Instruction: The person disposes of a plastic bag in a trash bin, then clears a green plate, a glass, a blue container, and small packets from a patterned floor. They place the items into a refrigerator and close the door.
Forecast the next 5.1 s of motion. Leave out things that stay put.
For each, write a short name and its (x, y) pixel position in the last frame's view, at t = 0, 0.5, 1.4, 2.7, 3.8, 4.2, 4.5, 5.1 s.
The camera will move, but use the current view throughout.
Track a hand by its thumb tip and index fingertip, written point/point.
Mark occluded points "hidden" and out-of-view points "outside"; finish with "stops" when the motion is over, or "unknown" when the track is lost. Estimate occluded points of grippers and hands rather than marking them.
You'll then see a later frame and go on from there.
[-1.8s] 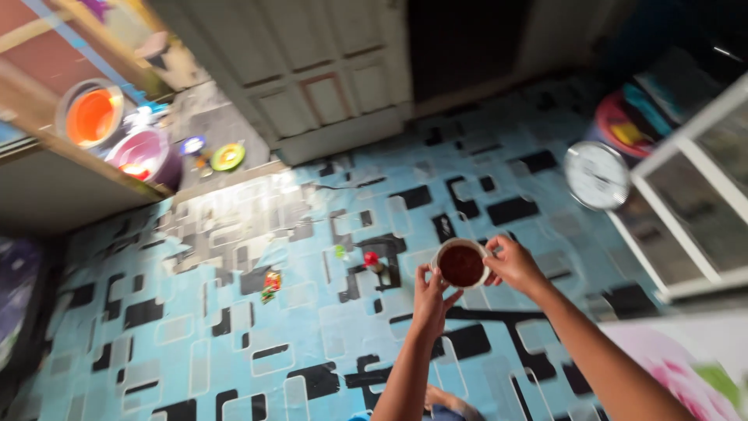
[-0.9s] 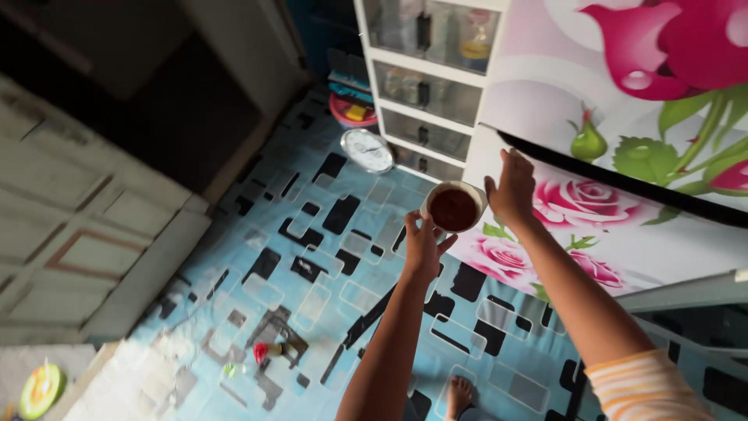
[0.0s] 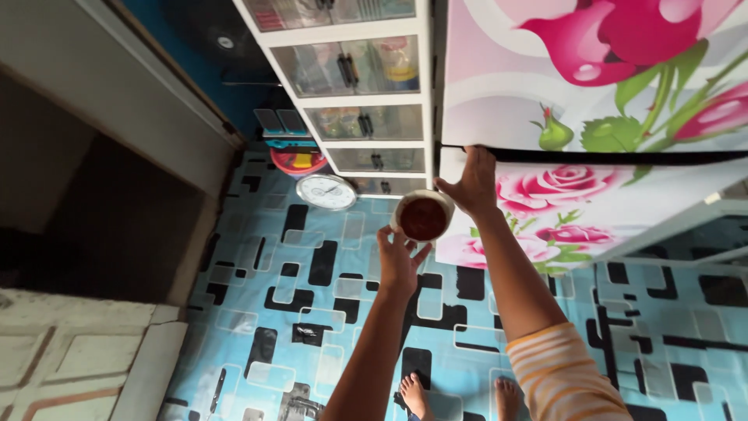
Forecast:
white cup of red sauce: (423, 218) (416, 207) (461, 231) (505, 200) hidden hidden hidden hidden
lower refrigerator door with rose print: (555, 210) (569, 207) (621, 244) (724, 344) stops
left hand: (394, 228)/(394, 226) (388, 216)/(389, 215) (430, 232)/(432, 231) (492, 207)/(481, 206) (494, 203)/(496, 197) (492, 203)/(491, 198) (498, 213)/(495, 210) (550, 254)/(550, 244)
right hand: (433, 187)/(465, 150) (429, 182)/(466, 150) (535, 253)/(552, 246) (524, 201)/(521, 202) (541, 153)/(540, 148) (513, 193)/(509, 186) (533, 207)/(528, 198) (604, 269)/(627, 253)

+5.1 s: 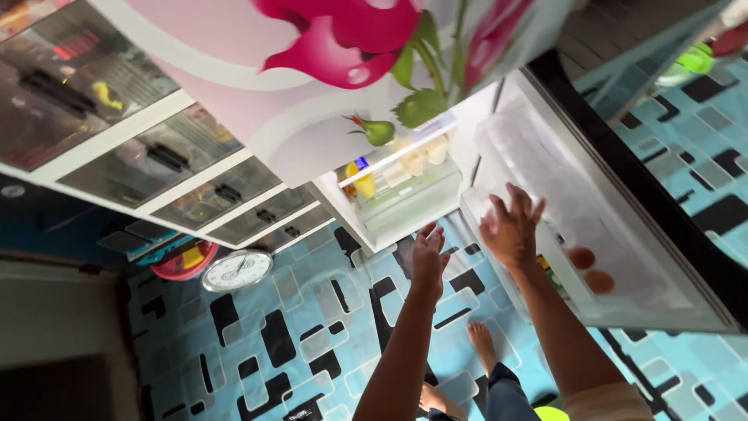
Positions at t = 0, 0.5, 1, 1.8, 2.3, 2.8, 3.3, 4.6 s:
left hand: (437, 237)/(434, 225) (501, 232)/(498, 222) (596, 239)/(604, 224) (605, 295)/(634, 281) (601, 291)/(652, 262) outside outside outside
right hand: (485, 220)/(491, 198) (543, 226)/(548, 206) (618, 258)/(616, 244) (652, 415)/(669, 400) outside outside outside outside

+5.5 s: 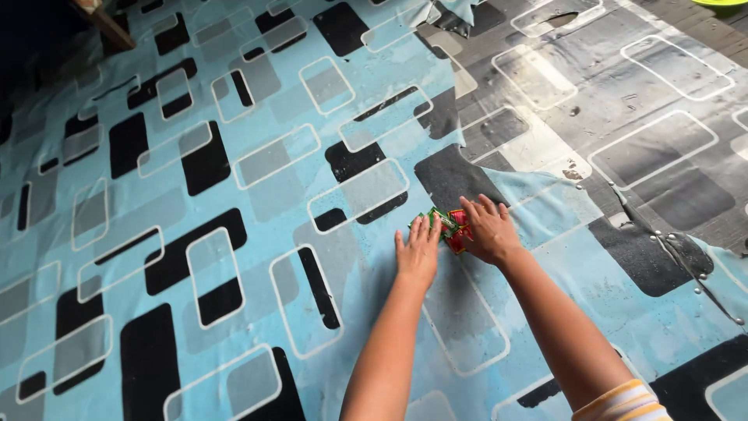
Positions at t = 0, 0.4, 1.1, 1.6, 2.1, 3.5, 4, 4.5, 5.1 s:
bunch of small red and green packets: (449, 228) (448, 232) (422, 236) (433, 222) (376, 198) hidden hidden hidden hidden
left hand: (431, 249)/(435, 219) (428, 261)/(420, 249) (408, 252)/(403, 249) (400, 246)/(401, 234) (353, 219)/(351, 202) unknown
right hand: (462, 240)/(461, 198) (478, 235)/(482, 222) (432, 241)/(440, 223) (440, 210)/(448, 199) (392, 188)/(391, 182) unknown

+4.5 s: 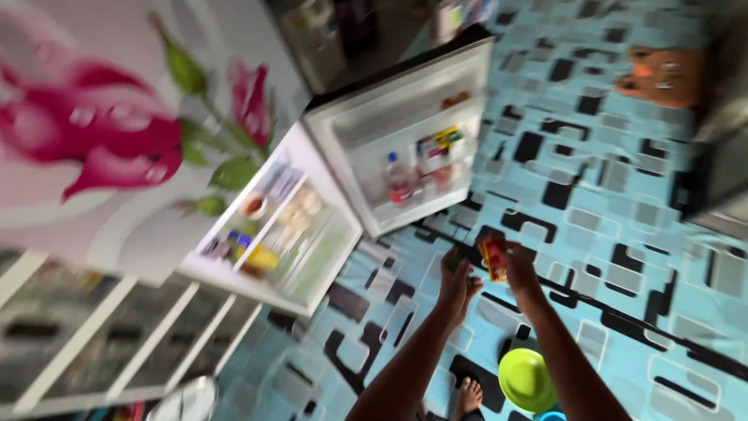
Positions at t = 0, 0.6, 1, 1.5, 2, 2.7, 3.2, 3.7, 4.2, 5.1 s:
lower refrigerator door with rose print: (409, 134) (409, 134) (409, 134) (409, 134) (430, 131) (370, 230) stops
bunch of small red and green packets: (486, 258) (411, 228) (371, 201) (365, 186) (368, 191) (331, 219) (296, 219) (307, 218) (302, 228) (305, 244)
left hand: (465, 256)/(457, 249) (413, 222)/(404, 219) (371, 195)/(368, 197) (363, 178)/(358, 176) (365, 184)/(356, 184) (329, 211)/(319, 208) (297, 215)/(294, 208) (303, 213)/(299, 207) (299, 222)/(293, 219) (295, 237)/(292, 236)
right hand: (493, 247)/(496, 245) (417, 217)/(418, 214) (383, 186)/(386, 179) (414, 145)/(411, 118) (416, 144)/(407, 129) (377, 170)/(375, 147) (334, 185)/(330, 161) (327, 175)/(321, 155) (319, 179)/(314, 167) (293, 230)/(287, 220)

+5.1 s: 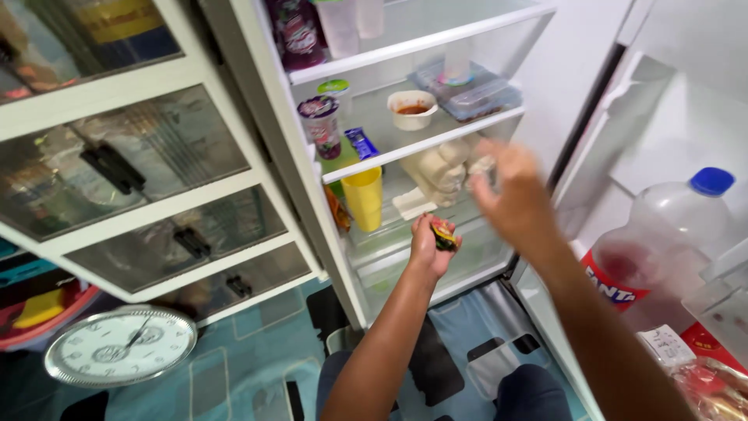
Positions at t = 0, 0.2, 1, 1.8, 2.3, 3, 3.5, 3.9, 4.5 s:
bunch of small red and green packets: (442, 237) (421, 216) (404, 240) (419, 251) (416, 268) (413, 264) (408, 258) (421, 238) (419, 240)
yellow and blue packets: hidden hidden hidden hidden (425, 220) (420, 234) (447, 214) (457, 223) (452, 229)
left hand: (436, 216)/(429, 213) (431, 216)/(418, 204) (403, 229)/(394, 218) (418, 237)/(409, 227) (416, 263)/(404, 251) (414, 262)/(400, 246) (407, 258)/(391, 249) (420, 226)/(404, 226) (409, 245)/(397, 224)
right hand: (480, 178)/(485, 151) (430, 222)/(432, 205) (378, 188)/(380, 191) (409, 190)/(408, 188) (429, 239)/(430, 235) (425, 246)/(435, 228) (448, 216)/(456, 211) (458, 224)/(469, 222) (455, 231)/(465, 222)

